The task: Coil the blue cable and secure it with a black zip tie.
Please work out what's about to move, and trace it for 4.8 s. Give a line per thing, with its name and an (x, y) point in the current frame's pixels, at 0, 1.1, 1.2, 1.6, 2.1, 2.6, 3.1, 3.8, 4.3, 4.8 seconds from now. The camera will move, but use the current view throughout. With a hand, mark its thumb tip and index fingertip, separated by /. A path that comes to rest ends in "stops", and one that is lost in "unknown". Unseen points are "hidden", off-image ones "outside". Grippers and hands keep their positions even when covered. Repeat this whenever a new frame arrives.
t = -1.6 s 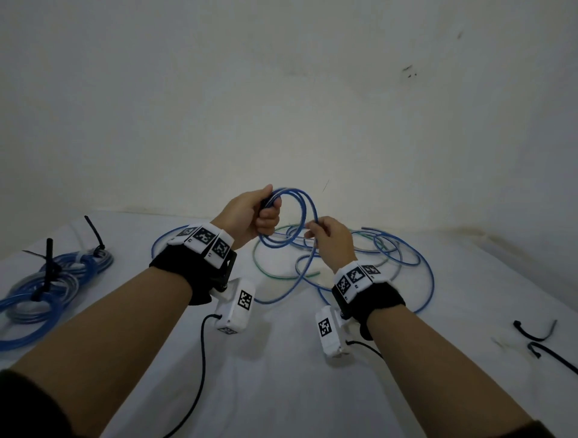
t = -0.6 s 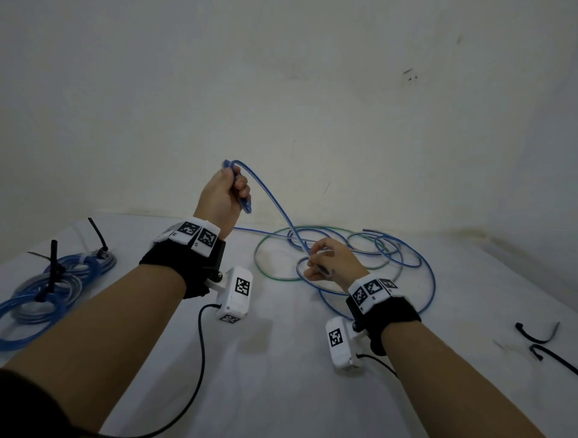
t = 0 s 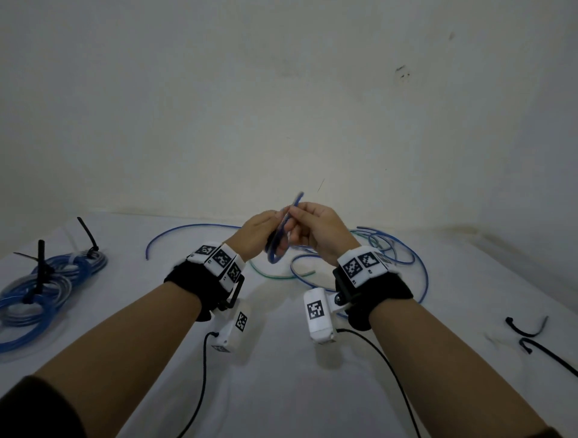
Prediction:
blue cable: (279, 237) (290, 230) (290, 228) (281, 219) (274, 204) (297, 213) (348, 237) (491, 282) (512, 292) (492, 278)
left hand: (285, 209)/(287, 230) (281, 196)/(280, 219) (279, 193)/(281, 217) (268, 185)/(274, 206) (265, 186)/(275, 191) (288, 196)/(302, 210) (350, 220)/(354, 234) (491, 261)/(500, 277) (507, 266)/(515, 282) (487, 254)/(497, 270)
right hand: (291, 209)/(285, 215) (303, 237)/(304, 231) (309, 234)/(305, 242) (325, 235)/(328, 233) (293, 246)/(286, 240) (294, 234)/(295, 238) (363, 217)/(360, 203) (509, 252)/(497, 260) (562, 348)/(571, 352) (549, 334)/(561, 346)

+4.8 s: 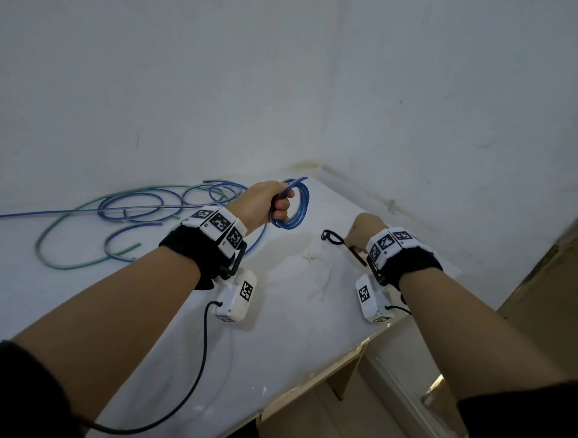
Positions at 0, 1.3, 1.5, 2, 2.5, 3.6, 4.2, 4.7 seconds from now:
blue cable: (291, 204) (16, 225) (28, 221) (8, 216) (1, 220) (15, 253) (27, 258) (34, 251)
long black zip tie: (350, 248) (54, 176) (51, 175) (33, 177) (27, 183) (60, 196) (60, 194) (50, 179)
left hand: (285, 183)/(291, 196) (28, 185)/(35, 206) (30, 181)/(54, 188) (21, 166)/(26, 171) (22, 172)/(18, 177) (46, 201)/(51, 203) (47, 200)/(52, 204) (42, 198)/(55, 197)
right hand: (348, 238)/(355, 245) (50, 179)/(39, 181) (39, 169)/(34, 190) (45, 172)/(41, 189) (41, 180)/(36, 197) (83, 166)/(78, 173) (77, 184)/(69, 191) (58, 184)/(49, 193)

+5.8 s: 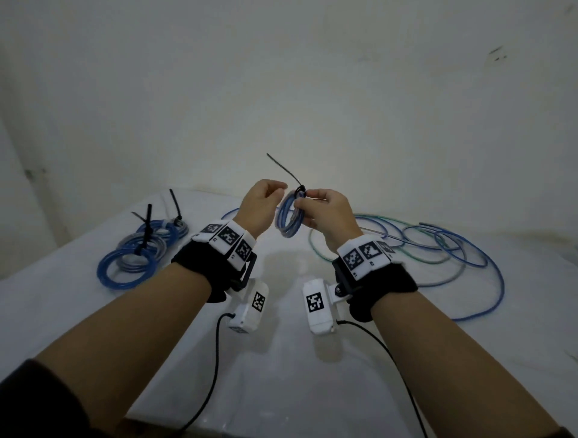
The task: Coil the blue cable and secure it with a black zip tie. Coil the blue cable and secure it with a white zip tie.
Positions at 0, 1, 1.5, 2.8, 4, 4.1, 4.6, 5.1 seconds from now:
blue cable: (290, 214) (100, 283) (135, 280) stops
long black zip tie: (290, 174) (118, 241) (150, 243) stops
pale blue cable: (456, 262) (456, 262) (456, 262) (456, 262) (407, 169) (404, 163) (363, 167) (339, 193)
left hand: (277, 187)/(284, 184) (94, 173)/(104, 175) (288, 178)/(292, 182) (341, 221)/(340, 229) (379, 179)/(392, 185) (375, 183)/(391, 190) (350, 180)/(365, 178) (358, 198)/(358, 211)
right hand: (295, 201)/(303, 196) (139, 272)/(138, 275) (314, 247)/(315, 253) (415, 303)/(423, 303) (423, 224)/(415, 207) (418, 217)/(418, 199) (401, 209)/(396, 205) (362, 229)/(361, 222)

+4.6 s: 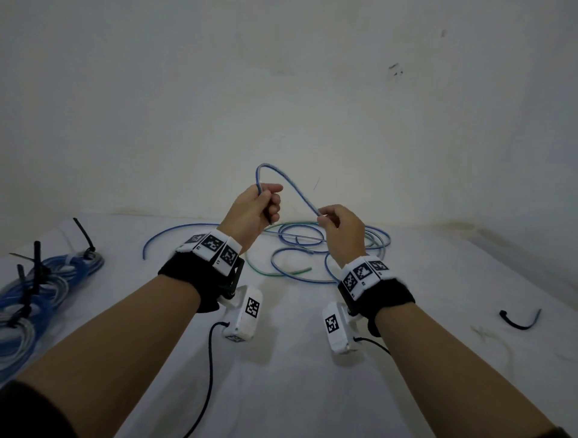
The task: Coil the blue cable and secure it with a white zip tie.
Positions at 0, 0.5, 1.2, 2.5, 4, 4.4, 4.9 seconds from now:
pale blue cable: (284, 178) (263, 206) (280, 224) (259, 200) (280, 203) (251, 193) (269, 206)
left hand: (268, 193)/(282, 191) (279, 210)/(283, 223) (274, 201)/(274, 218) (270, 206)/(270, 211) (261, 178)/(268, 191) (231, 171)/(241, 178) (246, 184)/(257, 187)
right hand: (323, 216)/(319, 213) (287, 241)/(286, 234) (303, 232)/(299, 232) (304, 240)/(300, 233) (308, 233)/(307, 227) (318, 247)/(321, 244) (308, 243)/(301, 242)

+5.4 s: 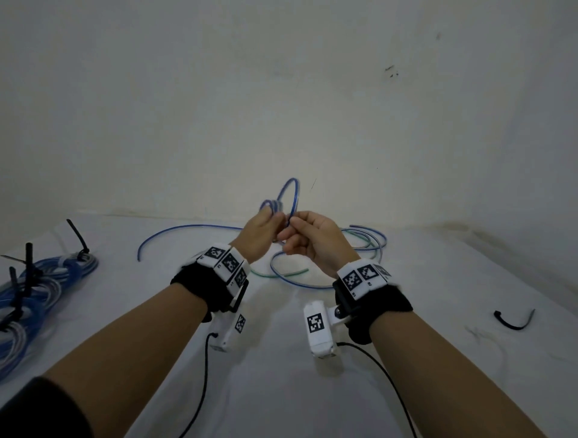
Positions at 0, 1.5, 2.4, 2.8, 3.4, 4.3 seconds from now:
pale blue cable: (281, 205) (295, 222) (308, 264) (342, 264) (450, 276) (548, 322)
left hand: (279, 211)/(281, 224) (277, 202)/(295, 205) (302, 204)/(309, 245) (340, 231)/(350, 247) (442, 251)/(446, 262) (538, 288)/(544, 304)
right hand: (293, 219)/(286, 221) (310, 242)/(315, 234) (315, 226)/(308, 227) (350, 229)/(348, 231) (457, 253)/(456, 249) outside

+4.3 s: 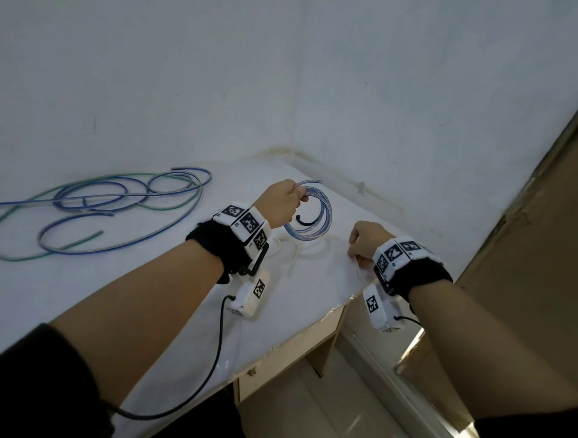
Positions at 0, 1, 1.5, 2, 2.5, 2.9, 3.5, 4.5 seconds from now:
pale blue cable: (309, 212) (119, 191) (17, 206) outside outside outside outside outside
white zip tie: (354, 266) (66, 158) outside outside outside outside outside outside
left hand: (301, 186)/(304, 198) (87, 157)/(90, 155) outside outside outside outside outside outside
right hand: (354, 252)/(355, 250) (129, 178)/(124, 185) (21, 163)/(12, 171) outside outside outside outside outside

